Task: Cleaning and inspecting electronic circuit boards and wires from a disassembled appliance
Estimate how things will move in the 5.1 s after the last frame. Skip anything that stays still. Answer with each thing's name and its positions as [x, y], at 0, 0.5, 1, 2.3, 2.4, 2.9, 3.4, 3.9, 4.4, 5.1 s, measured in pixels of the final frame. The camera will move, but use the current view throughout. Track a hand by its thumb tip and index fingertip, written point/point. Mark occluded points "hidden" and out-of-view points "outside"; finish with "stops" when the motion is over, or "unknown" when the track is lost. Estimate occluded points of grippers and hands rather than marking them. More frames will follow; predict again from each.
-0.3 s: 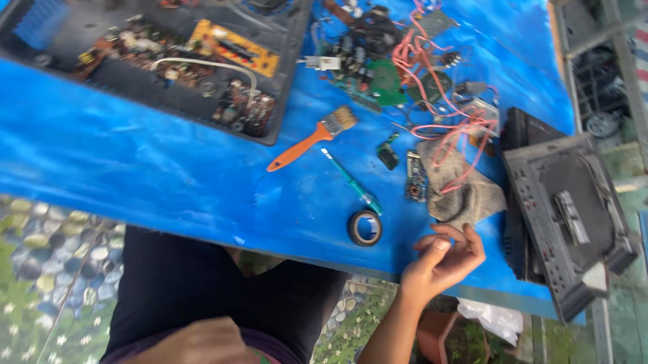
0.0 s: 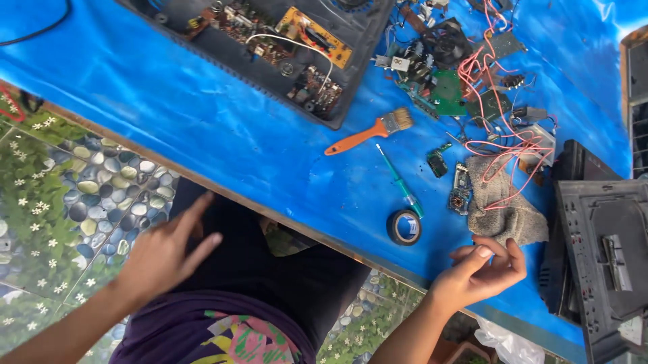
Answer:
green circuit board with round pattern: [448, 92] [448, 92] [448, 92] [448, 92] [448, 92] [448, 92] [448, 92] [443, 91] [453, 97] [449, 117]
left hand: [215, 238]/[205, 192] [215, 187]/[174, 191] [207, 183]/[193, 169] [195, 243]/[179, 258] [207, 249]/[214, 222] [414, 221]/[397, 205] [396, 189]/[385, 179] [387, 192]/[376, 182] [385, 195]/[375, 185] [389, 184]/[386, 175]
right hand: [490, 248]/[511, 244] [501, 252]/[514, 244] [510, 247]/[519, 239] [513, 266]/[506, 251] [507, 262]/[494, 248] [502, 123]/[499, 126] [410, 126]/[427, 106] [425, 117]/[444, 100] [450, 123]/[458, 104] [456, 130]/[473, 113]

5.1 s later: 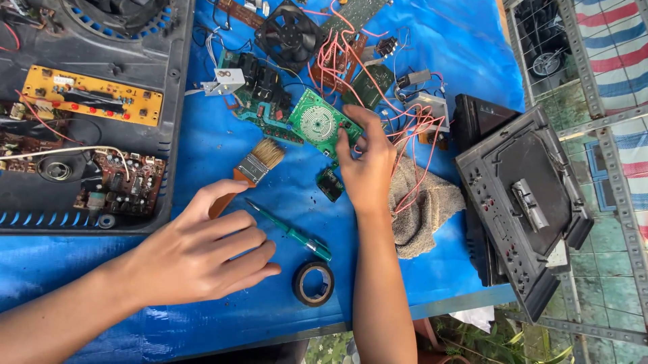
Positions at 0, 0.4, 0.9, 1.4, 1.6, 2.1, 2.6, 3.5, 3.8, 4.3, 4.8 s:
green circuit board with round pattern: [324, 125] [329, 124] [281, 175] [275, 163] [271, 157] [272, 156] [280, 172] [279, 167] [280, 171] [268, 257] [264, 241]
left hand: [275, 257]/[266, 251] [277, 252]/[279, 236] [238, 199]/[235, 158] [230, 192]/[212, 159] [228, 190]/[210, 154] [222, 185]/[208, 146] [233, 193]/[214, 162] [228, 185]/[215, 144] [231, 187]/[218, 146] [218, 218]/[218, 222] [225, 204]/[202, 199]
right hand: [340, 134]/[348, 111] [348, 132]/[354, 115] [316, 178]/[347, 165] [322, 182]/[348, 140] [289, 192]/[339, 132] [287, 192]/[346, 135] [292, 201]/[328, 148] [290, 199]/[321, 167] [291, 193]/[321, 165] [281, 205]/[304, 162] [281, 214]/[310, 182]

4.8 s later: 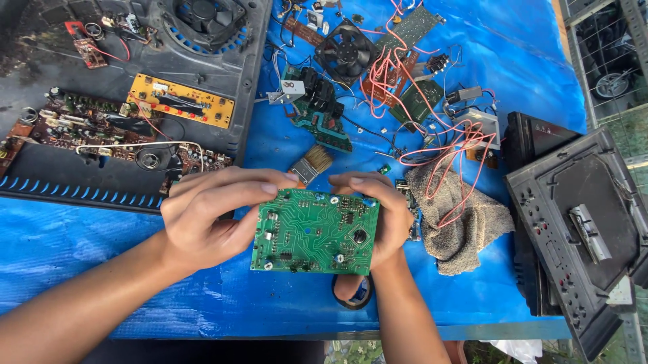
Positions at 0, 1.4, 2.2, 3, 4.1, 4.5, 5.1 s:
green circuit board with round pattern: [315, 233] [329, 214] [331, 187] [329, 187] [323, 177] [318, 178] [388, 135]
left hand: [280, 198]/[264, 190] [279, 211]/[264, 196] [292, 219]/[289, 190] [294, 214]/[289, 192] [282, 196]/[285, 169] [277, 192]/[277, 163] [277, 195]/[264, 199]
right hand: [327, 213]/[357, 184] [351, 217]/[351, 174] [364, 184]/[372, 169] [349, 186]/[368, 165] [336, 188]/[365, 156] [316, 195]/[340, 154] [370, 169]/[401, 144]

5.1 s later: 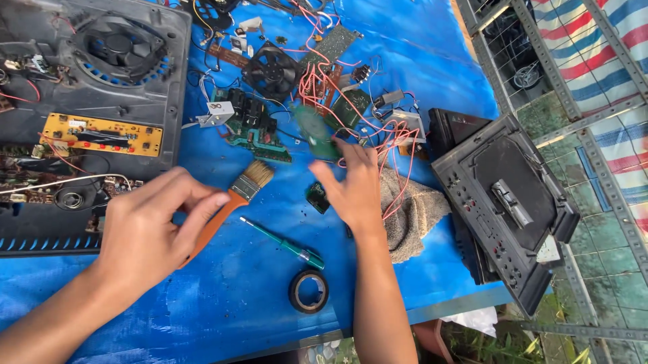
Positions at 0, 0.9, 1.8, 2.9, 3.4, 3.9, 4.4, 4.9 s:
green circuit board with round pattern: [315, 131] [288, 151] stops
orange-brown circuit board with blue capacitors: [320, 89] [318, 81] [392, 106] [228, 194] [223, 192] [229, 200] [234, 203] [233, 208]
tangled pink wires: [352, 113] [326, 84] [339, 124] stops
long grey-green and brown circuit board: [332, 47] [329, 42] [302, 38] stops
left hand: [218, 198]/[206, 203] [260, 245]/[254, 207] [260, 248]/[261, 215] [223, 224]/[186, 161] [230, 238]/[177, 160] [216, 230]/[172, 166] [221, 231]/[180, 173] [224, 235]/[179, 181]
right hand: [309, 165]/[335, 140] [335, 91]/[338, 100] [421, 82]/[412, 76] [314, 213]/[291, 164] [259, 217]/[307, 166] [253, 226]/[308, 180] [252, 229]/[311, 184] [255, 229]/[313, 185]

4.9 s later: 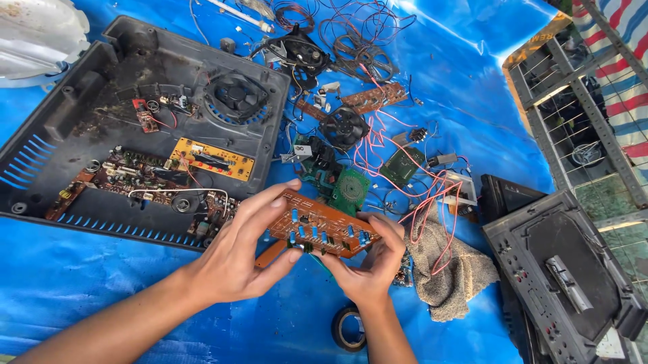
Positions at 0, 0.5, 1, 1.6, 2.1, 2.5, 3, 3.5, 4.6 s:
orange-brown circuit board with blue capacitors: [323, 225] [317, 223] [302, 212] [301, 216] [300, 221] stops
left hand: [299, 250]/[285, 200] [297, 245]/[282, 197] [290, 229]/[268, 181] [283, 234]/[266, 175] [278, 237]/[263, 180] [278, 240]/[257, 184] [280, 248]/[260, 189] [279, 248]/[262, 188] [279, 243]/[263, 186]
right hand: [317, 251]/[375, 220] [316, 249]/[371, 217] [317, 242]/[368, 214] [311, 247]/[365, 217] stops

